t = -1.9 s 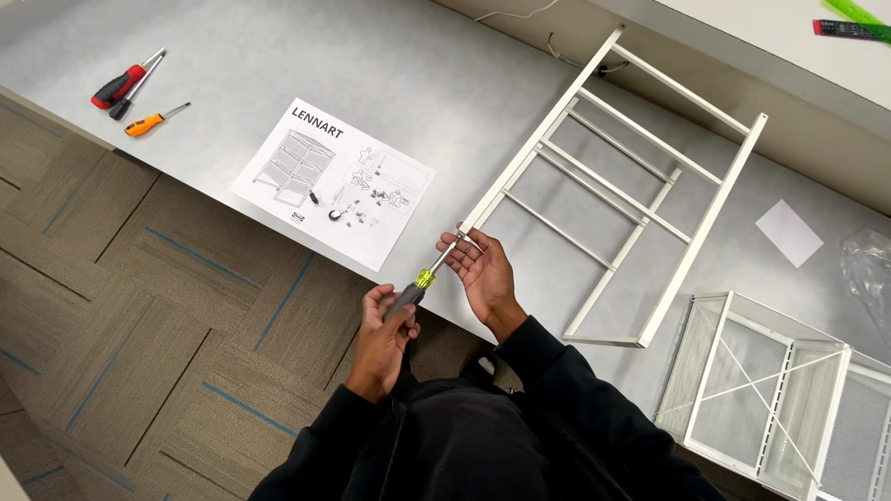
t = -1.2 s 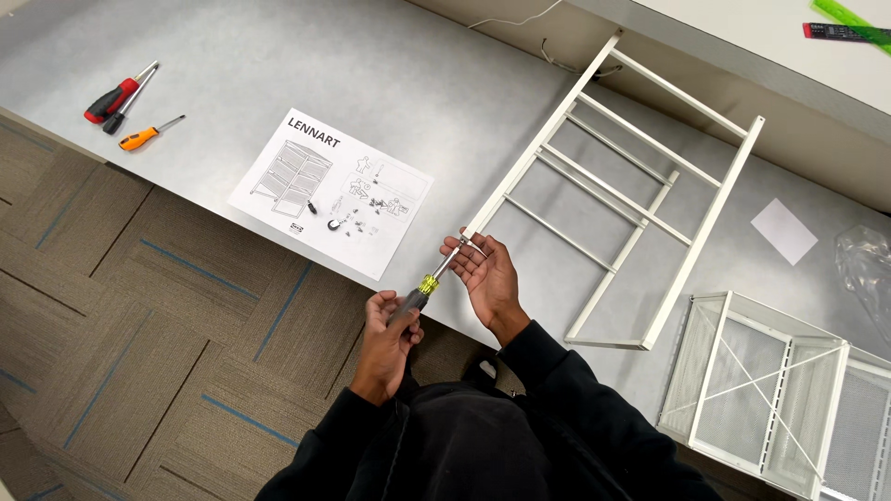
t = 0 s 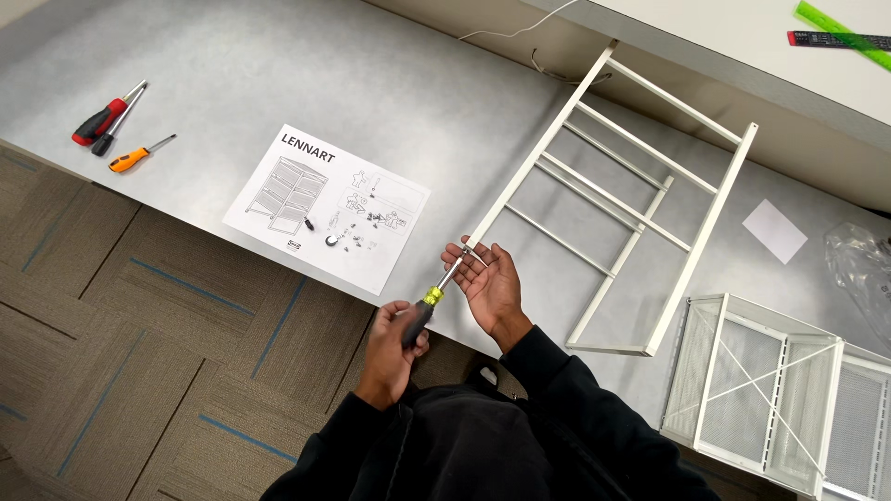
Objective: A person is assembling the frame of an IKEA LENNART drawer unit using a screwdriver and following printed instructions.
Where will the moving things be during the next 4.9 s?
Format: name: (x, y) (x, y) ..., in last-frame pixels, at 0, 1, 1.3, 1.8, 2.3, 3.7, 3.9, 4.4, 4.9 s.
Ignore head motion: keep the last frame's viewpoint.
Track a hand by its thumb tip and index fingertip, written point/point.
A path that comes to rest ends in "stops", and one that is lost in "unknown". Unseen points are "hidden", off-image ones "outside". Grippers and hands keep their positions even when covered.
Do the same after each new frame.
screwdriver with black and yellow handle: (432, 298) (424, 299) (419, 294) (383, 282) (327, 294) (378, 242) (378, 241) (426, 245) (426, 245)
white ladder-like side frame: (617, 196) (616, 194) (615, 194) (610, 188) (610, 188) (610, 188) (610, 188) (626, 174) (587, 187)
short white metal crossbar: (475, 255) hidden hidden (445, 268) stops
small metal screw: (465, 250) (466, 254) (466, 255) (469, 298) (417, 281) hidden hidden hidden hidden
left hand: (415, 311)/(405, 306) (408, 310)/(409, 306) (402, 305)/(404, 301) (370, 297)/(373, 292) (320, 312)/(320, 304) (373, 270)/(378, 257) (374, 273)/(378, 255) (444, 204)/(467, 216) (441, 242)/(447, 259)
right hand: (494, 245)/(464, 239) (472, 257)/(464, 240) (467, 259)/(466, 241) (478, 283)/(470, 275) (422, 259)/(407, 267) (502, 335)/(498, 332) (553, 363)/(555, 360) (674, 338)/(648, 320) (639, 328)/(616, 329)

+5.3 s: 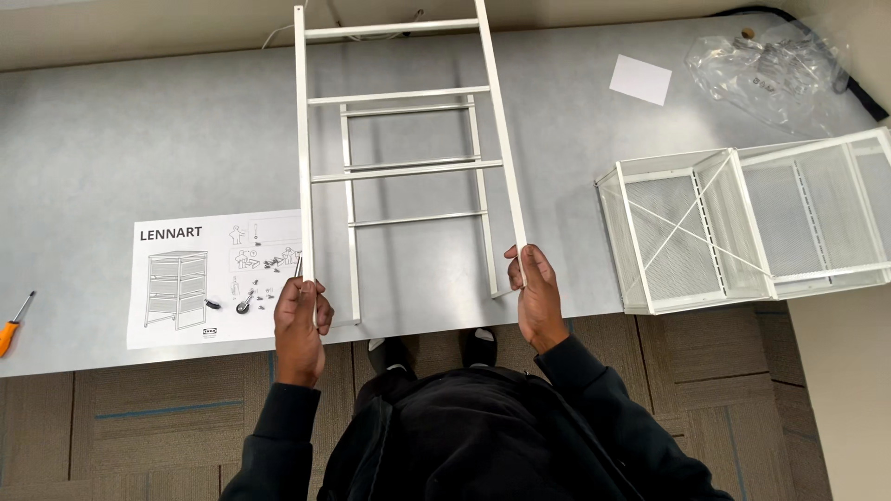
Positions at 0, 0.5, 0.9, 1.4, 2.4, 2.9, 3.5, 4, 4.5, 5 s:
white ladder-like side frame: (405, 146) (386, 121) (416, 124) (419, 123) (537, 170) (572, 181) (577, 186) (549, 190) (536, 188) (526, 191)
left hand: (306, 283)/(320, 290) (268, 271)/(289, 275) (295, 268)/(313, 263) (325, 288)/(339, 280) (563, 307)/(563, 301) (596, 332)/(601, 316) (512, 318)/(518, 307) (495, 323)/(496, 295) (486, 322)/(487, 289) (484, 332)/(477, 290)
right hand: (529, 248)/(509, 256) (510, 254)/(490, 253) (538, 257)/(514, 254) (531, 259)/(506, 250) (544, 292)/(526, 290) (587, 287)/(582, 255) (659, 284)/(655, 261) (635, 279)/(632, 258) (618, 276)/(623, 252) (598, 273)/(609, 249)

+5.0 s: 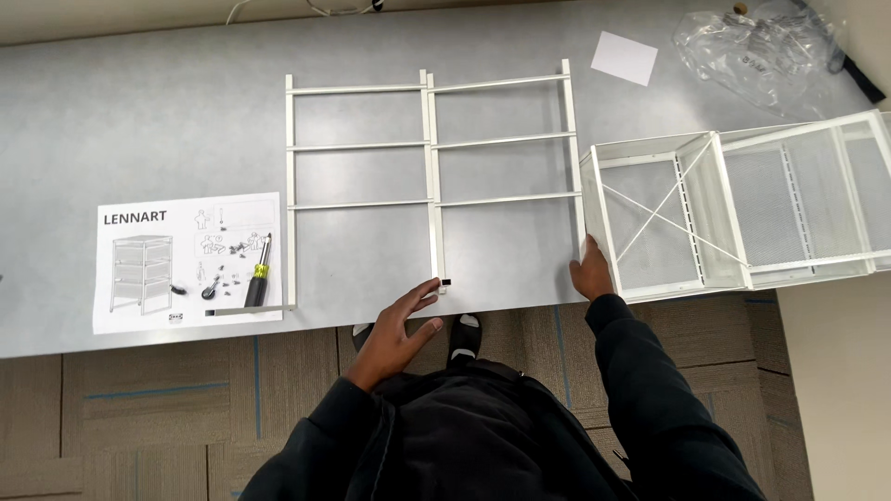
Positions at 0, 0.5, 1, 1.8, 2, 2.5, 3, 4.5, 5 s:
short white metal crossbar: (443, 283) (443, 283) (433, 285) (408, 267) (347, 276) (192, 281) (137, 236) (236, 135) (229, 138)
left hand: (442, 320)/(438, 277) (426, 342)/(431, 311) (338, 334)/(339, 323) (267, 320)/(265, 297) (245, 326)/(216, 311) (211, 337)/(224, 316) (166, 282)/(175, 276) (244, 170)/(239, 188) (235, 212)/(237, 208)
right hand: (576, 260)/(589, 235) (564, 258)/(584, 238) (445, 296)/(437, 277) (424, 267)/(420, 262) (371, 279)/(368, 271) (238, 299)/(239, 289) (250, 277)/(257, 264) (332, 316)/(333, 310) (299, 321)/(301, 315)

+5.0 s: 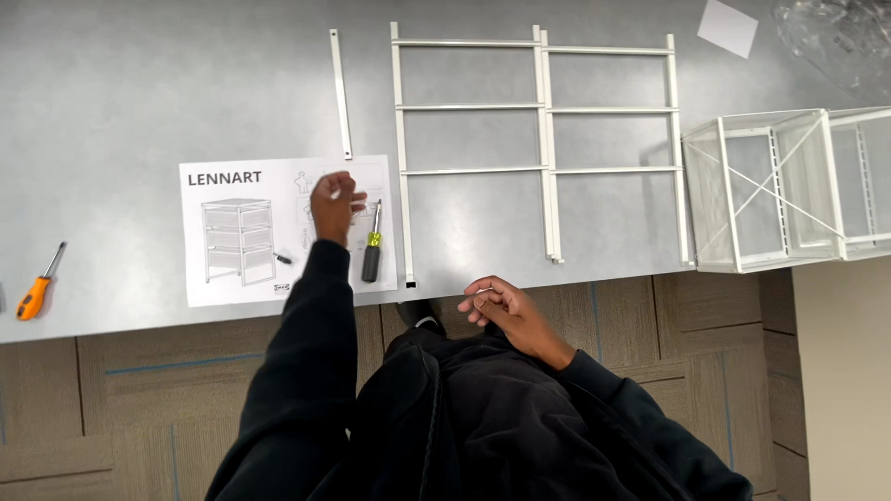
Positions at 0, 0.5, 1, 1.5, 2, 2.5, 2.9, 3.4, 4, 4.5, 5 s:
screwdriver with black and yellow handle: (373, 244) (370, 242) (370, 236) (389, 242) (419, 239) (491, 245) (464, 316) (461, 314) (471, 306) (486, 304) (468, 310)
white ladder-like side frame: (472, 145) (472, 145) (472, 145) (472, 145) (472, 145) (471, 138) (486, 132) (497, 126) (503, 122) (515, 117) (511, 123)
short white metal crossbar: (411, 281) (411, 281) (403, 280) (404, 284) (404, 284) (405, 261) (411, 226) (428, 205) (445, 200) (469, 207) (455, 217)
left hand: (349, 180)/(348, 175) (377, 279)/(364, 262) (370, 265)/(358, 258) (380, 280)/(389, 264) (395, 281)/(396, 248) (414, 269)/(418, 263) (424, 235)/(427, 239) (441, 220)/(442, 227) (459, 215)/(457, 225) (484, 222)/(480, 232) (471, 228)/(470, 232)
right hand: (476, 299)/(467, 291) (420, 302)/(417, 274) (403, 296)/(391, 281) (403, 274)/(397, 246) (414, 253)/(406, 245) (500, 254)/(480, 253) (473, 322)/(466, 332) (471, 325)/(468, 337) (469, 314)/(459, 321) (484, 308)/(480, 319) (469, 318)/(465, 318)

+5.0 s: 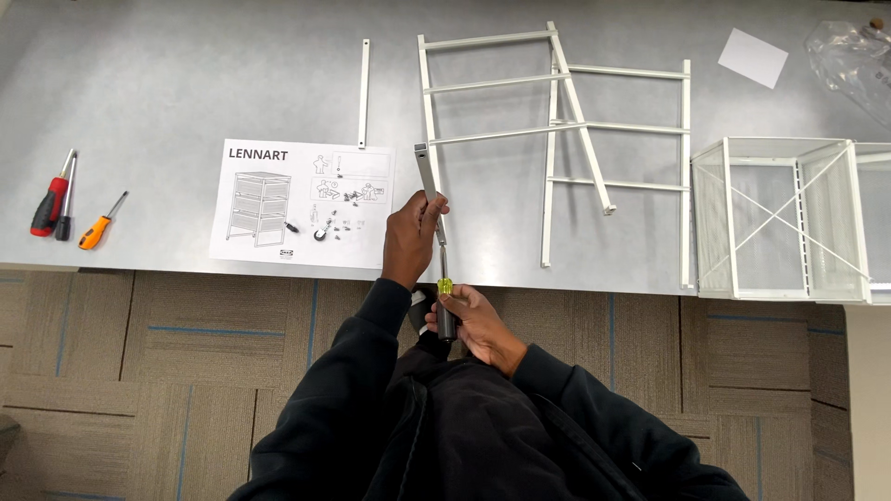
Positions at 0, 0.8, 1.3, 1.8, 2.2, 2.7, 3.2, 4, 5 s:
screwdriver with black and yellow handle: (444, 288) (438, 256) (438, 225) (441, 202) (435, 190) (429, 197) (428, 192) (393, 196) (391, 208)
white ladder-like side frame: (504, 118) (498, 94) (504, 73) (506, 56) (503, 48) (496, 47) (496, 47) (476, 61) (476, 56)
short white metal crossbar: (430, 189) (426, 157) (419, 122) (427, 102) (423, 88) (425, 101) (425, 101) (373, 107) (411, 111)
left hand: (439, 197)/(444, 206) (432, 163)/(436, 166) (424, 129)/(431, 138) (429, 105)/(434, 114) (425, 89)/(429, 98) (412, 186)/(408, 189) (428, 218)/(424, 215) (396, 219)/(392, 214) (389, 220)/(379, 226)
right hand: (440, 292)/(440, 296) (429, 261)/(439, 262) (433, 227)/(438, 233) (438, 204)/(442, 210) (434, 192)/(437, 199) (427, 200)/(429, 206) (428, 195)/(430, 202) (361, 133)/(370, 109) (394, 122)/(392, 134)

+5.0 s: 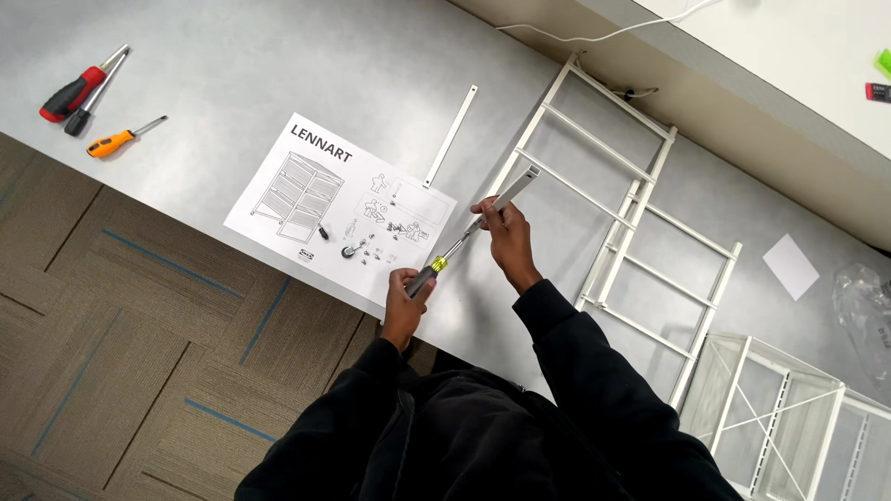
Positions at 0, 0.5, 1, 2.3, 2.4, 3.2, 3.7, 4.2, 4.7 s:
screwdriver with black and yellow handle: (437, 264) (444, 271) (449, 272) (461, 253) (466, 266) (432, 309) (459, 309) stops
short white metal crossbar: (505, 196) (508, 202) (509, 207) (518, 216) (518, 218) (506, 253) (496, 259) stops
left hand: (432, 277)/(416, 275) (440, 285)/(429, 286) (444, 279)/(425, 273) (443, 280)/(442, 276) (439, 283)/(439, 280) (400, 324)/(401, 323) (432, 332)/(436, 327) (442, 335)/(445, 333) (444, 339)/(448, 336)
right hand: (487, 201)/(477, 207) (489, 203)/(479, 211) (490, 208)/(482, 214) (502, 217)/(494, 223) (502, 219)/(495, 225) (494, 248)/(490, 249) (466, 291)/(465, 295) stops

